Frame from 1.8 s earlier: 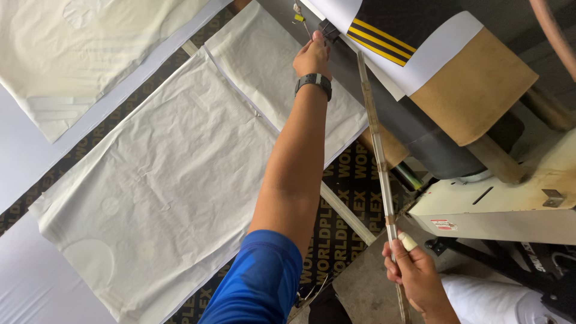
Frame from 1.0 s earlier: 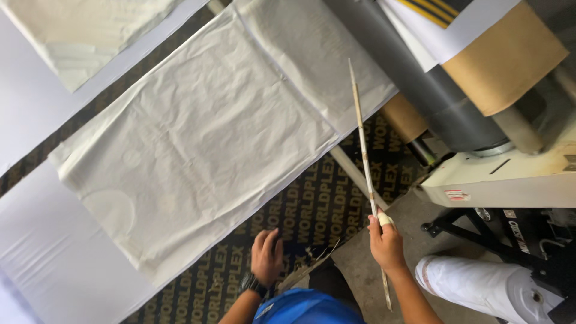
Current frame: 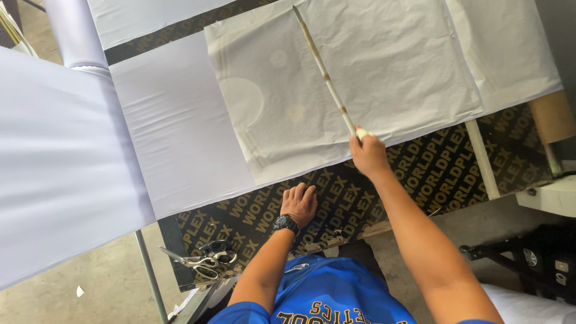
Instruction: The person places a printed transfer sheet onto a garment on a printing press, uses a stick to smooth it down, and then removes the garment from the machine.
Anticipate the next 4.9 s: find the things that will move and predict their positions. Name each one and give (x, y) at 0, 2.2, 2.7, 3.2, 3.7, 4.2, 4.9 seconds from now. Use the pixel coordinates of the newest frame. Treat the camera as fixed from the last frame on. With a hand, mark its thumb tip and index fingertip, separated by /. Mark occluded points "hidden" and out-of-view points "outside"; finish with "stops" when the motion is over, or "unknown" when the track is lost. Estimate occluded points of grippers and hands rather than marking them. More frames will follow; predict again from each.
long white stick with brown tape bands: (328, 81) (340, 97) (359, 110) (348, 162) (341, 179) (376, 161) (395, 118)
right hand: (351, 138)/(355, 129) (360, 149)/(368, 138) (370, 169)/(380, 157) (364, 230)/(373, 219) (356, 241)/(365, 231) (370, 230)/(381, 221) (386, 191)/(397, 181)

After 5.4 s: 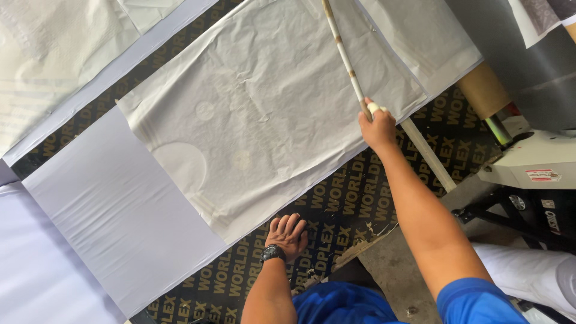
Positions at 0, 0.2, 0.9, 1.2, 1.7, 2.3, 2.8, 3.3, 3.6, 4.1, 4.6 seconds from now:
long white stick with brown tape bands: (339, 40) (346, 31) (401, 140) (394, 145) (393, 134) (366, 135) (355, 134) (350, 136) (352, 133) stops
left hand: (304, 234)/(304, 221) (306, 234)/(305, 221) (308, 233)/(307, 220) (307, 236)/(305, 222) (321, 218)/(321, 209) (345, 194)/(346, 181) (345, 191)/(347, 179) (345, 190)/(347, 178) (345, 190)/(346, 177) (343, 191)/(344, 180) (343, 192)/(344, 181)
right hand: (361, 115)/(367, 99) (365, 106)/(371, 93) (411, 215)/(419, 205) (401, 221)/(408, 211) (378, 211)/(386, 202) (366, 209)/(377, 200) (364, 208)/(376, 196) stops

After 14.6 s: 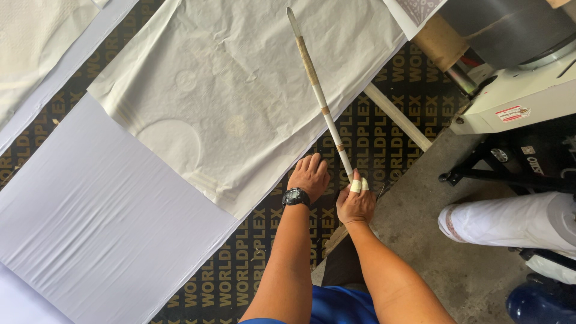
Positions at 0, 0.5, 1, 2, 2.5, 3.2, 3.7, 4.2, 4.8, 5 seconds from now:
long white stick with brown tape bands: (325, 110) (327, 110) (351, 91) (335, 100) stops
right hand: (349, 186)/(357, 169) (350, 186)/(358, 171) (354, 178)/(346, 185) (355, 176)/(364, 161) stops

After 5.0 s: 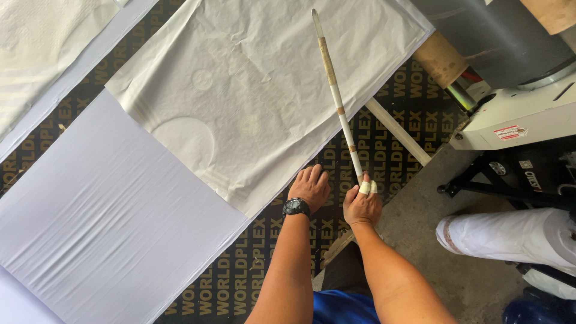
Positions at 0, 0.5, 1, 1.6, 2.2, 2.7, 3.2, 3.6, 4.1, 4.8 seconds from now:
long white stick with brown tape bands: (341, 111) (340, 110) (343, 113) (329, 21) outside (389, 72) (409, 104) (384, 67) (344, 8) outside
right hand: (356, 188)/(367, 172) (356, 187)/(367, 172) (357, 191)/(369, 175) (356, 101)/(358, 86) (358, 73)/(360, 57) (405, 155)/(410, 141) (415, 186)/(422, 175) (399, 148)/(405, 136) (371, 87)/(374, 73) (372, 87)/(374, 72)

